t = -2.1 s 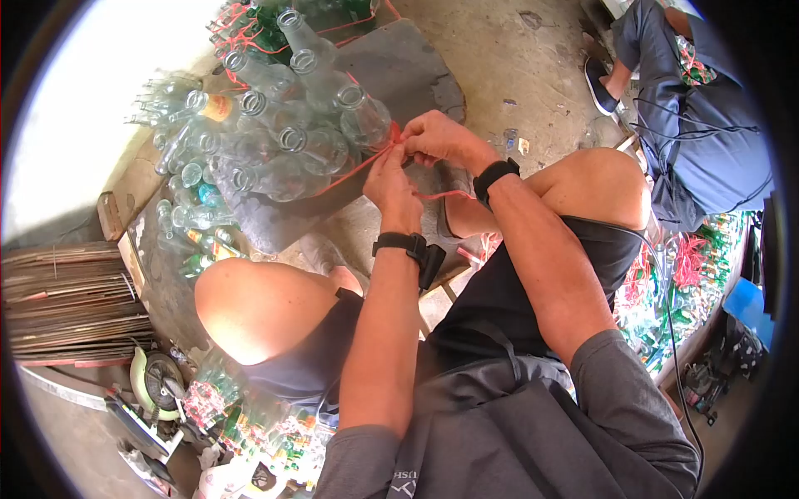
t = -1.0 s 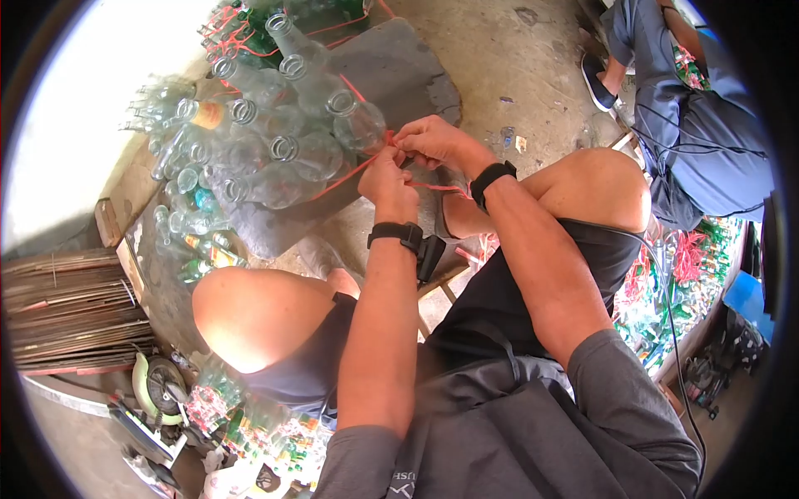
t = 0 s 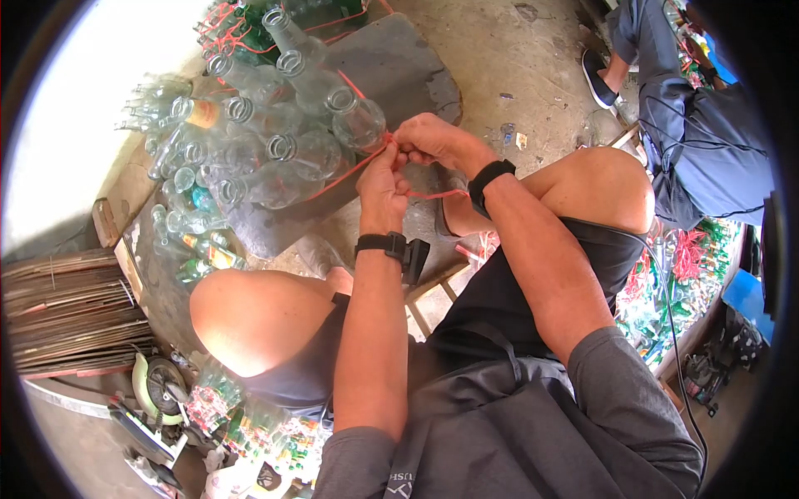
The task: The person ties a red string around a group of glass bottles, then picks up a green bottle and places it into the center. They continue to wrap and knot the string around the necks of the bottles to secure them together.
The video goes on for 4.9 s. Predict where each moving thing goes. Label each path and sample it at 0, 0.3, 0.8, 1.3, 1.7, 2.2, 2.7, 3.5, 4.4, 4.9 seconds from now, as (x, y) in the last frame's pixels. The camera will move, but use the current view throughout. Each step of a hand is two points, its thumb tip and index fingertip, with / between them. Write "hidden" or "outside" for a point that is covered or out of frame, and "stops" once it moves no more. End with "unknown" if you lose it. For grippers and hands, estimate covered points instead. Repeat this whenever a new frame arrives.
left hand: (390, 140)/(391, 142) (385, 143)/(391, 152) (385, 145)/(388, 153) (388, 141)/(391, 146) (389, 141)/(390, 146) (384, 147)/(392, 156) (382, 150)/(388, 159) (383, 153)/(391, 159) (175, 213)/(167, 191) (240, 149)/(230, 138)
right hand: (391, 140)/(396, 148) (392, 140)/(395, 148) (390, 136)/(397, 147) (397, 137)/(400, 149) (395, 137)/(400, 147) (392, 133)/(392, 143) (390, 124)/(389, 134) (390, 124)/(390, 135) (306, 78)/(293, 55) (302, 109)/(297, 85)

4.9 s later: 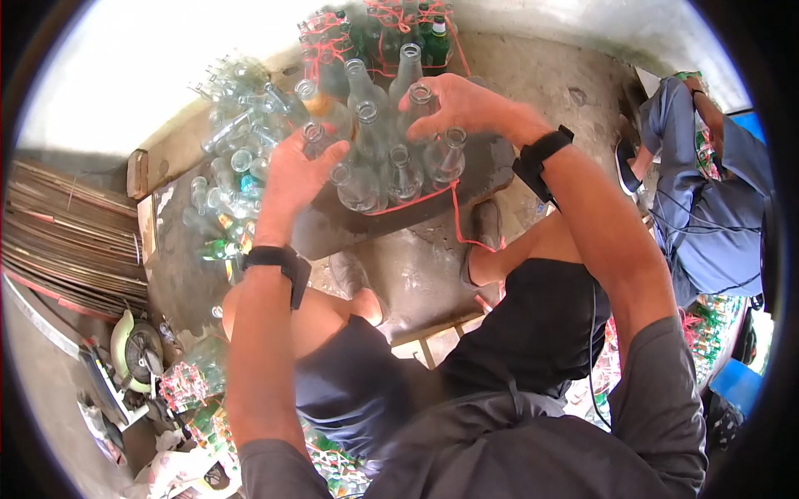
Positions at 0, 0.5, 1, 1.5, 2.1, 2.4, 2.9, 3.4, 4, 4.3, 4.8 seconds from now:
left hand: (344, 146)/(332, 134) (340, 146)/(330, 138) (334, 151)/(326, 140) (333, 157)/(326, 144) (353, 136)/(351, 98) (367, 139)/(366, 103) (364, 135)/(368, 107) (364, 136)/(364, 112) (363, 135)/(361, 111) (361, 138)/(359, 110) (328, 143)/(326, 112)
right hand: (413, 134)/(407, 113) (422, 124)/(420, 107) (418, 119)/(414, 101) (419, 124)/(416, 106) (422, 122)/(426, 114) (423, 120)/(425, 109) (443, 122)/(440, 111) (447, 119)/(433, 102) (449, 122)/(441, 103) (443, 116)/(440, 97) (421, 100)/(425, 77)

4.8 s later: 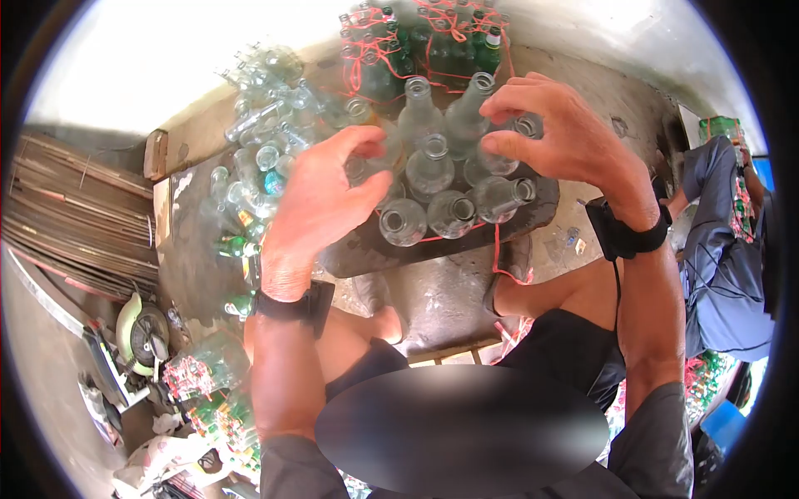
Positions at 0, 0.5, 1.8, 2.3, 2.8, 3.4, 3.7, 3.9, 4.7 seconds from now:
left hand: (379, 175)/(377, 136) (377, 182)/(370, 160) (375, 182)/(365, 165) (366, 186)/(357, 170) (363, 191)/(353, 174) (363, 194)/(352, 174) (365, 193)/(352, 172) (366, 193)/(352, 172) (372, 192)/(360, 168)
right hand: (493, 143)/(497, 114) (436, 173)/(438, 139) (507, 149)/(514, 121) (520, 147)/(525, 123) (520, 150)/(527, 124) (435, 152)/(460, 125) (418, 168)/(435, 151) (407, 168)/(418, 147) (396, 167)/(412, 150)

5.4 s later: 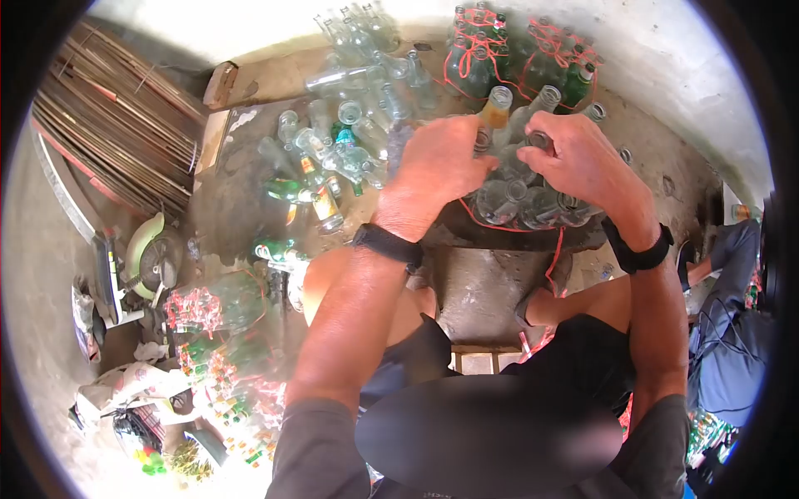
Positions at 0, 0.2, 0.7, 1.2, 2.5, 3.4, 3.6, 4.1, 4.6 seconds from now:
green Tsingtao beer bottle: (278, 253) (278, 253) (278, 253) (278, 253) (278, 253) (265, 250) (253, 252) (294, 262) (346, 259)
left hand: (492, 162)/(480, 135) (490, 161)/(478, 127) (482, 161)/(477, 129) (481, 159)/(472, 134) (296, 263)/(301, 247) (265, 252)/(260, 243) (246, 253)/(240, 248) (231, 248)/(242, 254) (291, 236)/(304, 235)
right hand: (528, 153)/(537, 135) (536, 158)/(540, 135) (539, 157)/(546, 146) (536, 155)/(539, 141) (632, 116)/(624, 121) (645, 113)/(641, 137) (633, 102)/(629, 131) (632, 117)/(622, 126) (617, 130)/(615, 140)

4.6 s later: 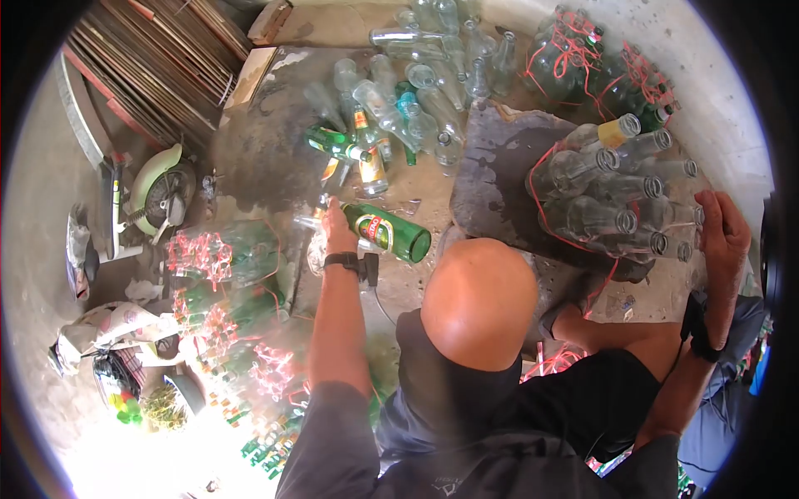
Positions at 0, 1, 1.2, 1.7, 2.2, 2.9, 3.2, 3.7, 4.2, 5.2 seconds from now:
green Tsingtao beer bottle: (385, 231) (370, 222) (354, 221) (372, 170) hidden (758, 251) (739, 231) (727, 229) (708, 223) (687, 219)
left hand: (329, 193)/(342, 195) (330, 193)/(345, 196) (306, 187)/(324, 189) (188, 46)/(235, 44) unknown
right hand: (706, 195)/(700, 201) (698, 195)/(693, 200) (705, 191)/(700, 203) (733, 204)/(724, 212) (760, 260)/(756, 217) (724, 222)/(744, 185) (706, 210)/(723, 176) (695, 210)/(707, 179) (687, 216)/(699, 191) (674, 214)/(679, 201)

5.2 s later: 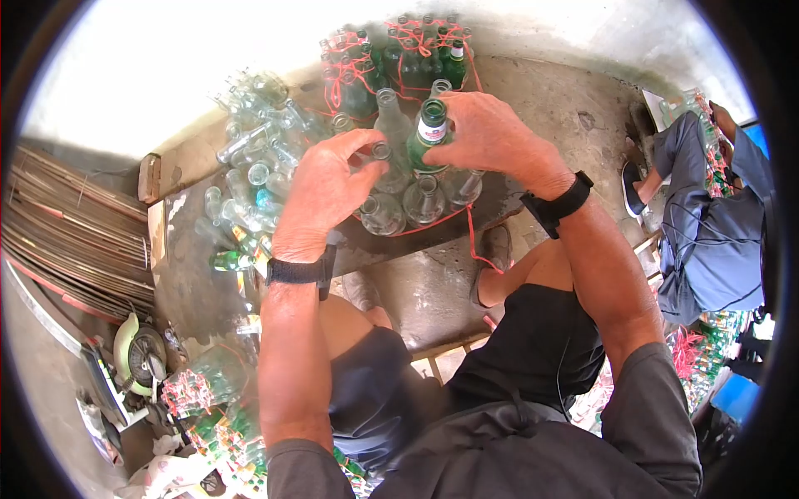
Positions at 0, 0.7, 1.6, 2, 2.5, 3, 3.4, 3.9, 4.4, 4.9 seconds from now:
left hand: (380, 168)/(382, 141) (383, 169)/(382, 141) (382, 167)/(380, 140) (382, 166)/(380, 140) (383, 166)/(381, 137) (384, 163)/(378, 136) (391, 156)/(385, 138) (398, 152)/(379, 126) (423, 200)/(423, 194) (448, 226)/(450, 214)
right hand: (436, 146)/(443, 127) (439, 158)/(440, 135) (431, 153)/(432, 131) (432, 153)/(436, 133) (431, 145)/(437, 129) (423, 150)/(434, 128) (416, 138)/(434, 129) (450, 107)/(460, 91) (546, 200)/(542, 205) (482, 237)/(467, 235)

